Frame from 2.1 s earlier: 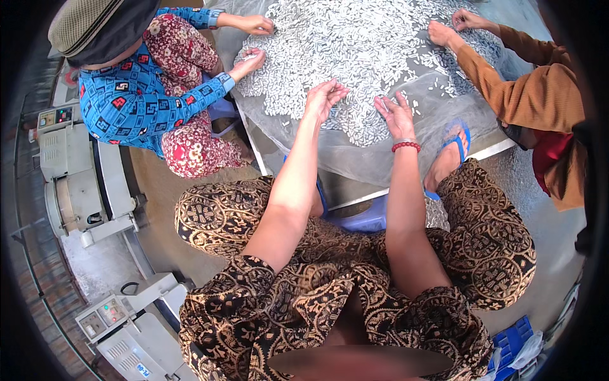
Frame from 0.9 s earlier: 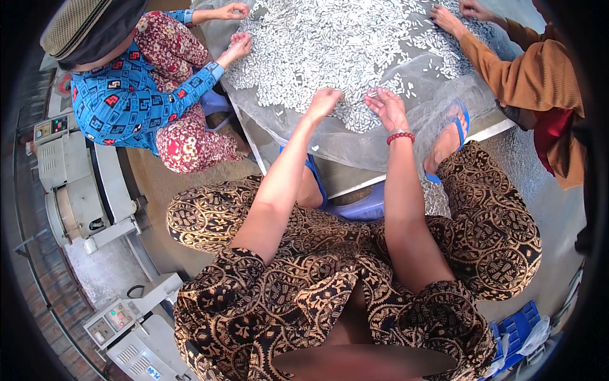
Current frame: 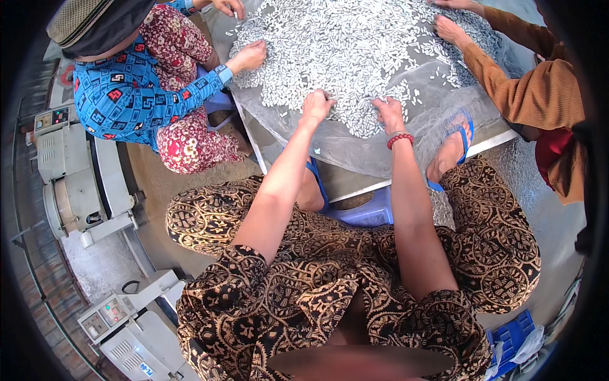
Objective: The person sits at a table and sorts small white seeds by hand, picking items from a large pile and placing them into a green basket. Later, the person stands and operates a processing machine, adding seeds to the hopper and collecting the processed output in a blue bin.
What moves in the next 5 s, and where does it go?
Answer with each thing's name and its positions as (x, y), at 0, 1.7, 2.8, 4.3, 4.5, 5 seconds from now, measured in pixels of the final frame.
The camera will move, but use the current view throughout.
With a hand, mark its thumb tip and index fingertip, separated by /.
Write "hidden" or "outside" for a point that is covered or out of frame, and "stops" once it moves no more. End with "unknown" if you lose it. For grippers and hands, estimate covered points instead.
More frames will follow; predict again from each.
handful of small silvery-white pieces: hidden (391, 103) hidden (347, 78) (352, 77) (359, 33)
left hand: (334, 98)/(327, 98) (356, 91)/(341, 92) (353, 111)/(346, 110) (247, 118)/(238, 111) (155, 161)/(152, 161) (227, 222)/(231, 190)
right hand: (371, 100)/(374, 101) (392, 94)/(391, 103) (369, 115)/(374, 110) (345, 66)/(344, 67) (349, 62)/(352, 70) (355, 13)/(353, 20)

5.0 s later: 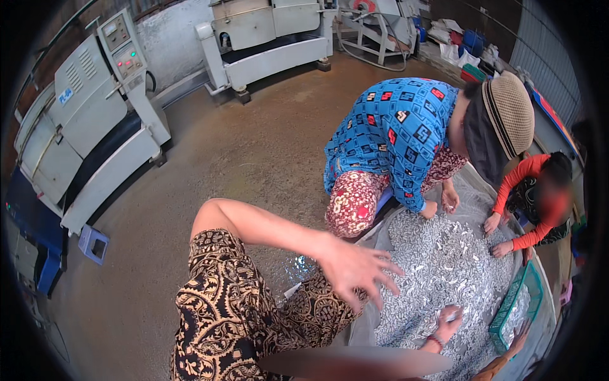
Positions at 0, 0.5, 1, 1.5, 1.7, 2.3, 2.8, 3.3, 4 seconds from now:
handful of small silvery-white pieces: (451, 315) (462, 324) hidden hidden hidden hidden hidden hidden hidden
left hand: (354, 313)/(377, 307) (389, 292)/(400, 285) (383, 300)/(396, 285) (146, 195)/(154, 189) (132, 150)/(143, 148) (217, 30)/(214, 36) (205, 66)/(201, 69) (231, 50)/(229, 52) (232, 58)/(231, 61)
right hand: (464, 308)/(460, 309) (475, 322)/(471, 318) (535, 323)/(527, 318) (475, 197)/(466, 217) (365, 115)/(378, 139) (338, 13)/(351, 13) outside outside outside

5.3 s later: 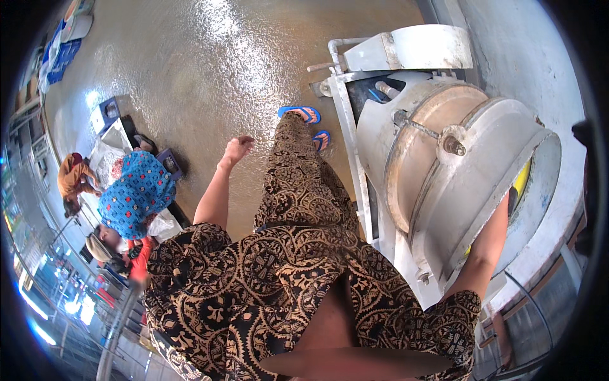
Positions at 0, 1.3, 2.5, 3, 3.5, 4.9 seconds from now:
left hand: (249, 144)/(251, 141) (222, 141)/(224, 138) (234, 132)/(237, 130) (231, 148)/(233, 145) (237, 138)/(240, 134) (229, 128)/(231, 123)
right hand: (476, 193)/(487, 175) (431, 214)/(430, 194) (505, 221)/(503, 216) unknown

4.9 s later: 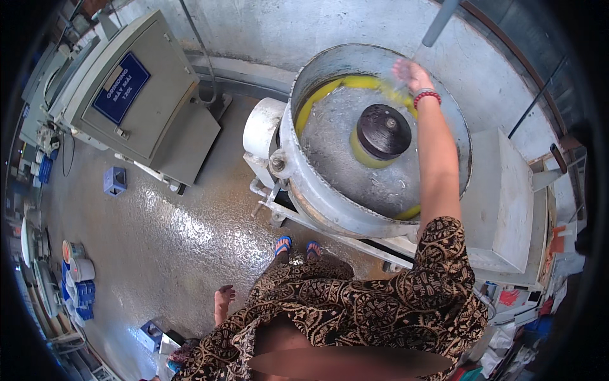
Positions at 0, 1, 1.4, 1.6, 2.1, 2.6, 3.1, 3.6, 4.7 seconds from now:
left hand: (231, 290)/(231, 286) (238, 288)/(240, 285) (236, 299)/(238, 297) (229, 302)/(230, 300) (224, 285)/(226, 282) (232, 305)/(233, 302) (236, 305)/(237, 301) (236, 285)/(239, 281) (243, 307)/(245, 305)
right hand: (404, 62)/(397, 61) (416, 59)/(410, 59) (420, 57)/(414, 57) (424, 56)/(416, 55) (426, 63)/(421, 64) (395, 211)/(391, 187) (363, 181)/(353, 163) (408, 62)/(407, 58) (408, 112)/(415, 114)

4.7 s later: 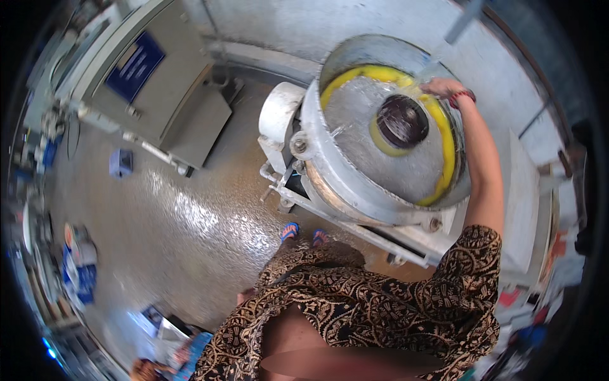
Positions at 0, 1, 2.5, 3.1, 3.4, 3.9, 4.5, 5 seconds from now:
left hand: (250, 289)/(253, 287) (263, 209)/(266, 207) (284, 278)/(286, 273) (283, 286)/(283, 283) (318, 290)/(318, 285) (285, 327)/(285, 322) (306, 337)/(306, 331) (331, 338)/(327, 332)
right hand: (421, 88)/(426, 91) (442, 141)/(434, 155) (407, 304)/(403, 306) (497, 287)/(494, 286) (467, 289)/(466, 288) (472, 282)/(469, 274) (484, 276)/(476, 267) (468, 250)/(461, 246)

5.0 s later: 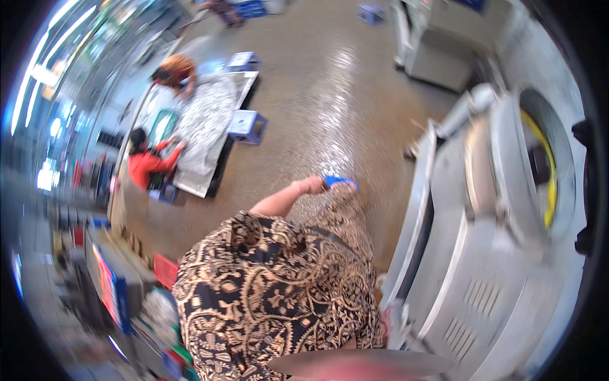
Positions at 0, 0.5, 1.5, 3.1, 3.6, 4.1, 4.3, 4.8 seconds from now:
left hand: (319, 191)/(323, 188) (262, 208)/(266, 209) (370, 165)/(372, 164) (418, 108)/(414, 101) (350, 151)/(349, 148) (395, 152)/(392, 149) (407, 157)/(405, 155) (431, 143)/(430, 141)
right hand: (408, 341)/(412, 331) (408, 327)/(407, 320) (405, 321)/(401, 322) unknown

